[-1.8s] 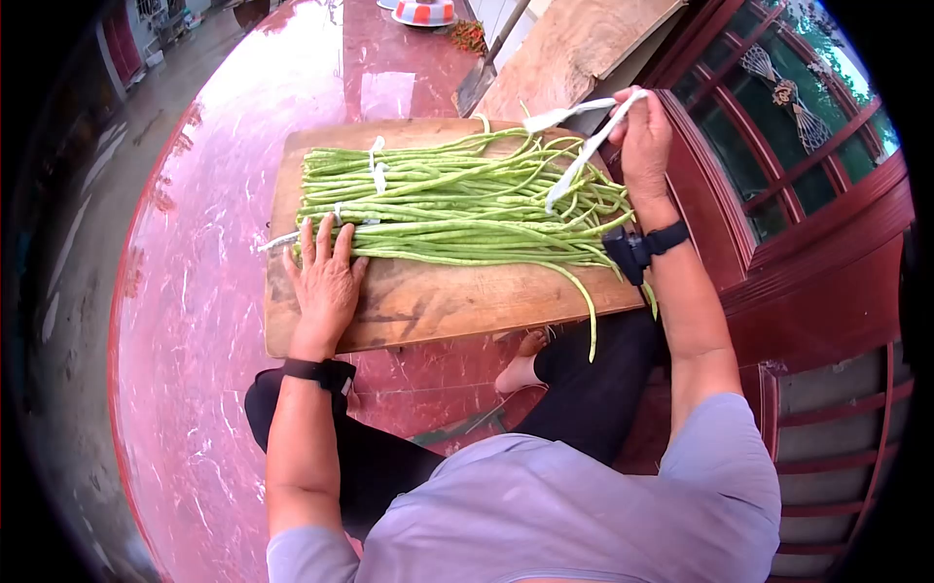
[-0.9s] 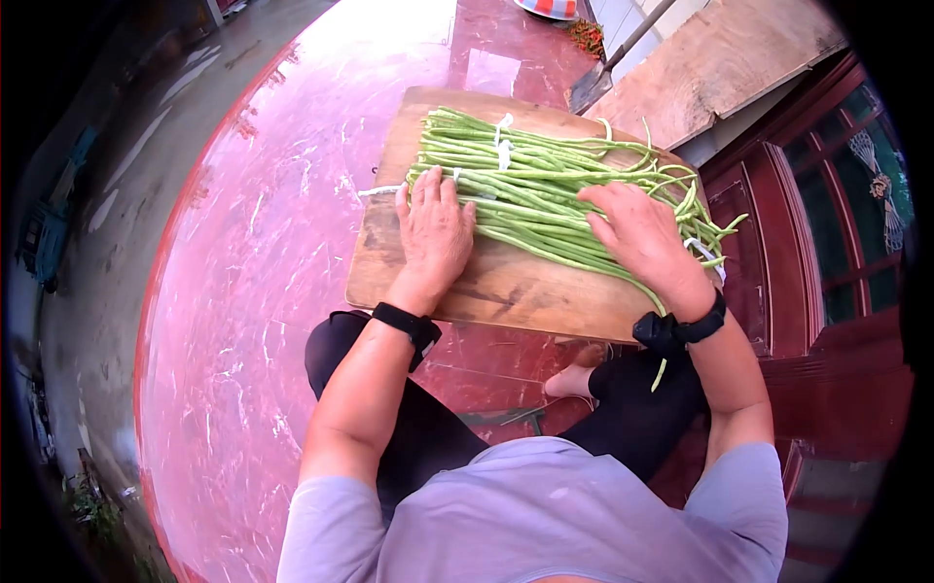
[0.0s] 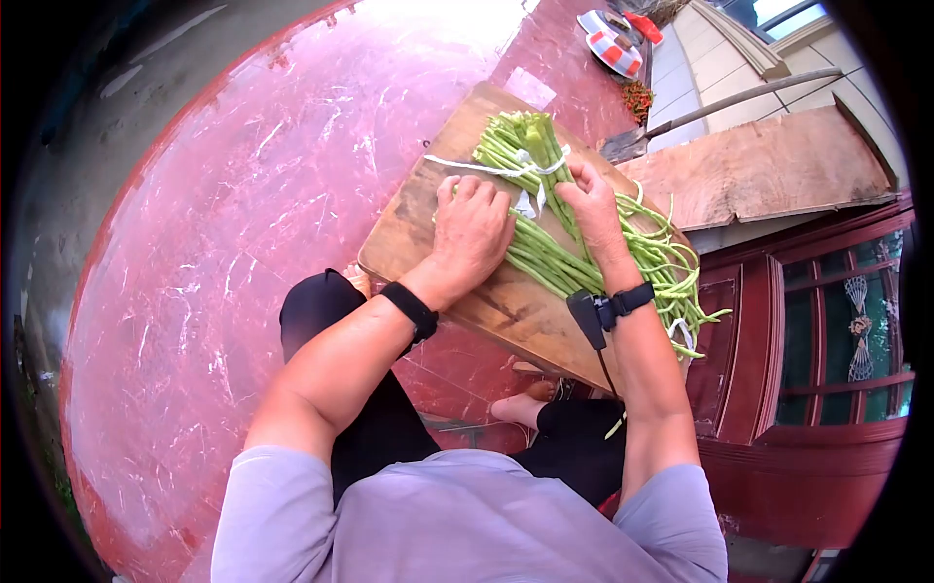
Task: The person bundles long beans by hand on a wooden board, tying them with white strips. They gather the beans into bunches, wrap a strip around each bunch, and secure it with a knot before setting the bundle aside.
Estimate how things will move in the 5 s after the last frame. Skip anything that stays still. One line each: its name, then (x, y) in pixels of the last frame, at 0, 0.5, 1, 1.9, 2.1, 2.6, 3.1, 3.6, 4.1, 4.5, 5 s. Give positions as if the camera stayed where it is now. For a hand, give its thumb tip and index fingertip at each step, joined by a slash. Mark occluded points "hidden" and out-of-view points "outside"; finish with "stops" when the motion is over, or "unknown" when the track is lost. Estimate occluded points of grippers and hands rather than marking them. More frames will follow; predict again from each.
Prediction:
white tying strip: (537, 171) (539, 176) (531, 183) (514, 194) (516, 192) (482, 172) (450, 178) (556, 283) (689, 417) (607, 463) (625, 501)
bunch of long green beans: (569, 211) (567, 215) (562, 219) (554, 214) (555, 216) (546, 236) (554, 243) stops
left hand: (511, 219)/(503, 203) (536, 203)/(524, 169) (531, 198)/(521, 187) (523, 199)/(509, 189) (519, 200)/(506, 189) (467, 136)/(465, 144) (446, 188)/(444, 188) (530, 254)/(546, 253) (540, 258)/(564, 256) (546, 325)/(557, 334) (594, 503)/(580, 501)
right hand: (557, 185)/(555, 169) (568, 186)/(553, 169) (562, 189)/(551, 171) (546, 190)/(542, 174) (542, 195)/(540, 178) (521, 207)/(523, 187) (528, 199)/(533, 161) (623, 320)/(594, 324) (707, 443)/(696, 450) (587, 542)/(588, 552) (666, 528)/(654, 526)

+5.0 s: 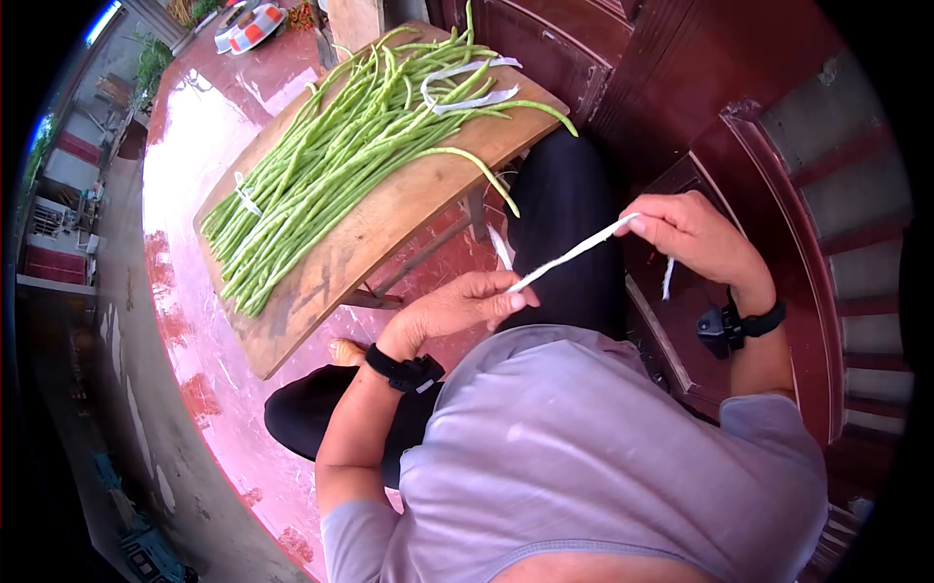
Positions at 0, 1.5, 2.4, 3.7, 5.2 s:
white tying strip: (435, 90) (584, 125) (550, 246) stops
white tying strip: (572, 252) (556, 268) stops
white tying strip: (250, 203) (250, 203) (250, 203) (250, 203) (244, 239)
bunch of long green beans: (304, 153) (304, 153) (304, 153) (302, 159) (322, 172)
left hand: (526, 302)/(535, 305) (568, 173)/(616, 151) (406, 229)/(406, 211) (263, 230)/(240, 226) (259, 267)/(245, 250)
right hand: (636, 227)/(630, 237) (585, 171)/(605, 113) (546, 222)/(530, 202) (252, 199)/(238, 193) (239, 221)/(239, 215)

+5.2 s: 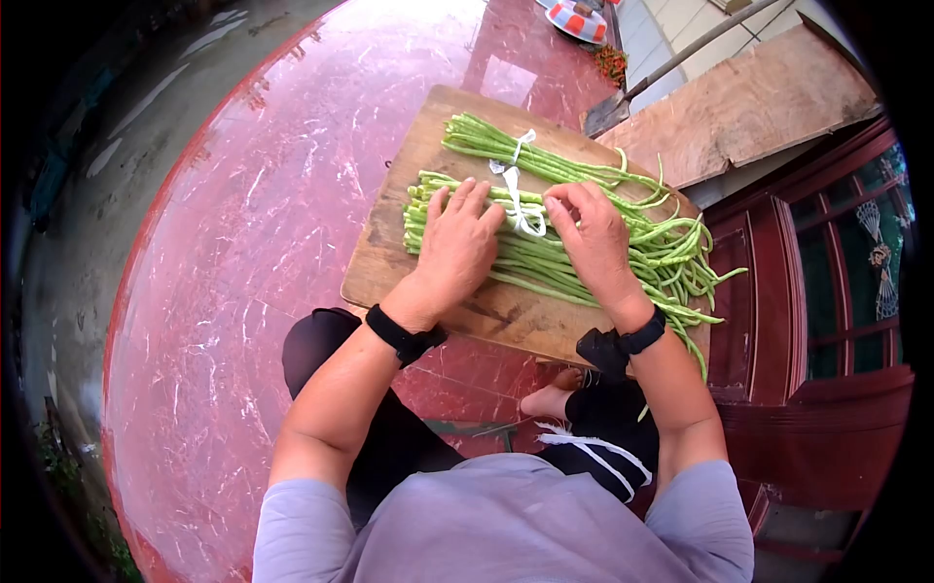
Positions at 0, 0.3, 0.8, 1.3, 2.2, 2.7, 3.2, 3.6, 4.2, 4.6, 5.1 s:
white tying strip: (521, 213) (512, 198) (533, 187) (530, 215) (531, 178) (602, 144) (657, 398) (644, 432) (608, 430) stops
bunch of long green beans: (569, 226) (568, 228) (569, 217) (573, 221) (572, 212) (555, 198) (549, 203) (549, 203) (549, 203) (549, 203) hidden
left hand: (483, 234)/(497, 210) (484, 233)/(495, 211) (487, 231)/(489, 213) (487, 235)/(491, 216) (483, 230)/(481, 213) (464, 207)/(465, 173) (646, 443)/(668, 411) (618, 429)/(615, 426) (615, 371)/(635, 344) (551, 237)/(536, 179) (538, 234)/(530, 180)
right hand: (551, 207)/(553, 201) (516, 187)/(520, 185) (547, 154)/(548, 149) (514, 188)/(519, 185) (551, 122)/(555, 122) (751, 136)/(754, 135) (826, 416)/(839, 369) (722, 458)/(726, 450) (688, 468)/(696, 448) (646, 265)/(641, 238) (543, 178)/(545, 153)

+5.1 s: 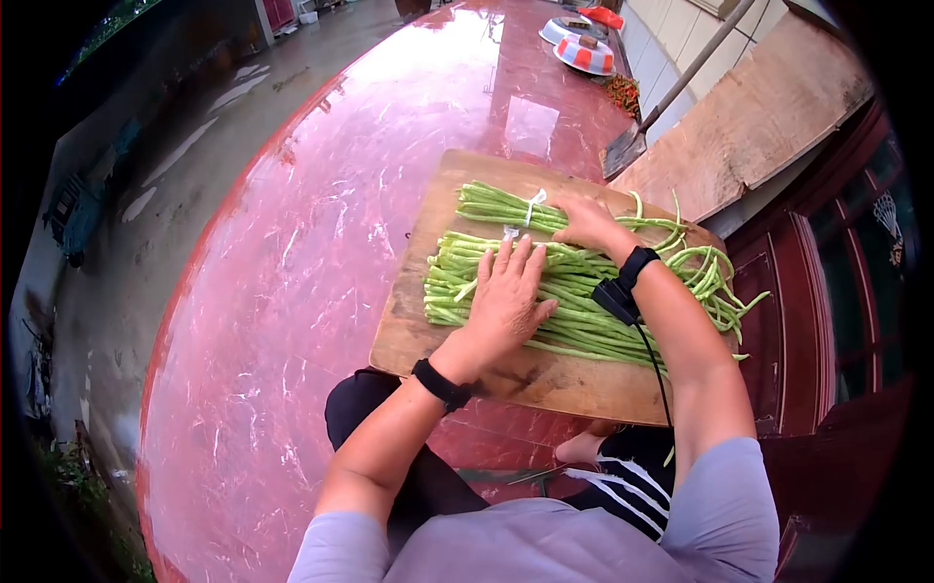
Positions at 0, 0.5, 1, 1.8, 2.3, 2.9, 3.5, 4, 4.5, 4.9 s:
white tying strip: (531, 208) (557, 210) (551, 252) (594, 213) (789, 274) (716, 472) (699, 476) (603, 499) (581, 582) (675, 476)
bunch of long green beans: (562, 220) (579, 224) (583, 263) (574, 263) (546, 242) (653, 330) hidden hidden hidden hidden
left hand: (550, 298)/(537, 245) (541, 235)/(507, 220) (522, 235)/(530, 218) (512, 229)/(522, 224) (476, 186)/(496, 182) (698, 485)/(719, 424) (635, 453)/(639, 448) (592, 491)/(566, 502) outside (684, 479)/(670, 486)
right hand: (557, 236)/(557, 209) (578, 246)/(582, 211) (592, 258)/(596, 244) (680, 180)/(675, 173) (861, 350)/(870, 324) (775, 498)/(778, 489) (774, 510)/(777, 502) (700, 511)/(706, 502) (619, 573)/outside (738, 523)/(735, 524)

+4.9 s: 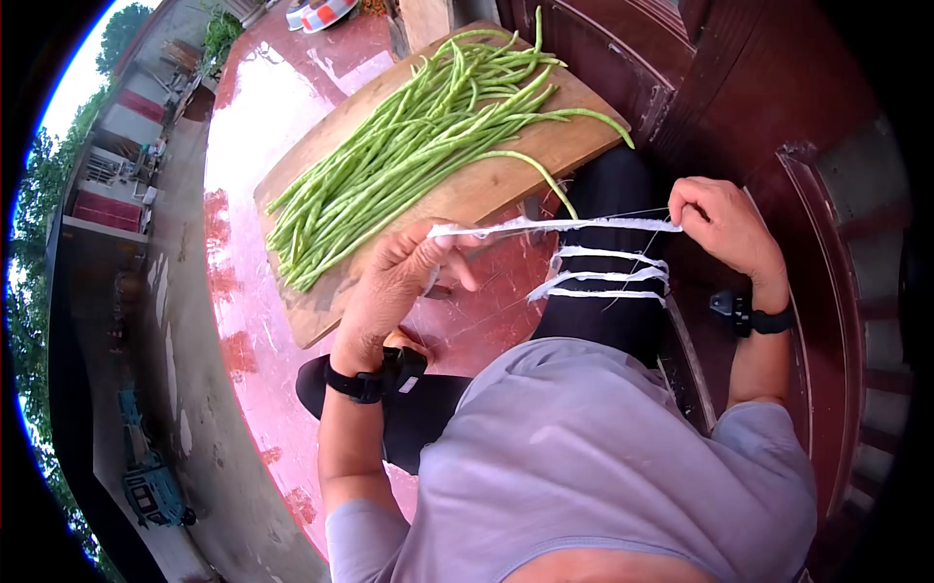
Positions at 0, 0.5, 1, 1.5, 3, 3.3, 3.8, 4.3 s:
white tying strip: (555, 224) (613, 253) (613, 253) hidden hidden hidden hidden hidden
handful of long green beans: hidden hidden hidden hidden (379, 261) (359, 279) (370, 271) (356, 280)
left hand: (443, 231)/(475, 245) (548, 269)/(546, 247) (412, 297)/(409, 269) (361, 247)/(368, 240) (286, 299)/(300, 287) (295, 289)/(321, 273) (305, 289)/(328, 273) (298, 289)/(322, 269)
right hand: (688, 210)/(688, 215) (705, 271)/(691, 230) (639, 232)/(636, 213) (448, 263)/(437, 250) (455, 186)/(430, 185) (378, 226)/(360, 218) (359, 247)/(344, 236) (338, 266)/(327, 262)

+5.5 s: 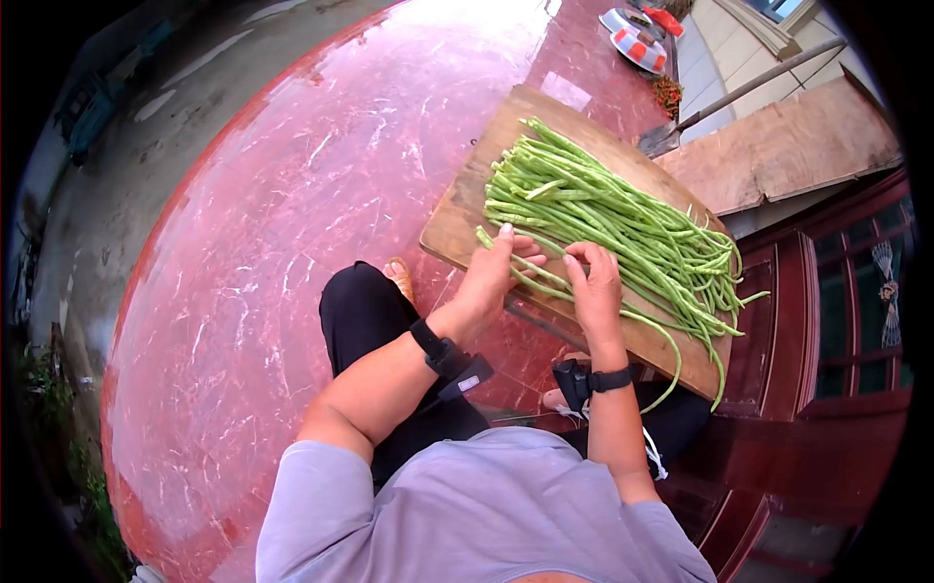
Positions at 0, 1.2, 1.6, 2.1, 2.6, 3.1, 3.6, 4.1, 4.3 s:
handful of long green beans: (562, 289) (563, 291) (567, 288) (563, 288) (568, 291) (569, 285) (569, 291) (589, 288) (590, 284)
left hand: (506, 227)/(527, 240) (513, 226)/(532, 236) (521, 223)/(537, 220) (526, 227)/(543, 226) (513, 224)/(534, 226) (516, 221)/(531, 216) (500, 212)/(517, 230) stops
right hand: (569, 261)/(571, 251) (570, 250)/(575, 233) (577, 277)/(575, 265) (575, 284)/(572, 275) (590, 253)/(594, 234) (592, 288)/(591, 272) (601, 309)/(600, 288) (740, 307)/(742, 294) (786, 293)/(792, 282)

